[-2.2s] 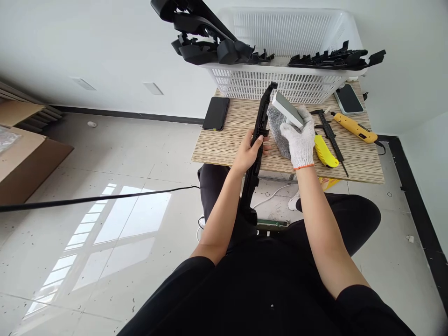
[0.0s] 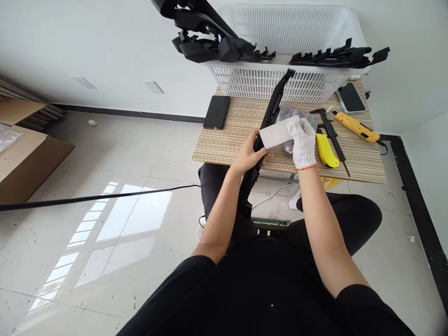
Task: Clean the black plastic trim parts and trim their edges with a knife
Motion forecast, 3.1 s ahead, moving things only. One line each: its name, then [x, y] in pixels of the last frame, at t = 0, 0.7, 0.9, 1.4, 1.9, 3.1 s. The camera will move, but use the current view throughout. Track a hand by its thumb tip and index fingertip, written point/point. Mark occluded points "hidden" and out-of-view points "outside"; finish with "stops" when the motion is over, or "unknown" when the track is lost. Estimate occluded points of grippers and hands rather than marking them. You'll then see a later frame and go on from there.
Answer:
long black plastic trim part: [262, 136] [267, 128] [268, 126] [266, 119] stops
white and grey sanding block: [279, 133] [286, 118] [274, 125] [275, 125] [274, 120] [273, 120]
right hand: [289, 118]/[292, 130] [295, 113]/[291, 122] [283, 119]/[283, 126] [286, 117]/[288, 131] [283, 123]/[282, 123] [280, 123]/[281, 115]

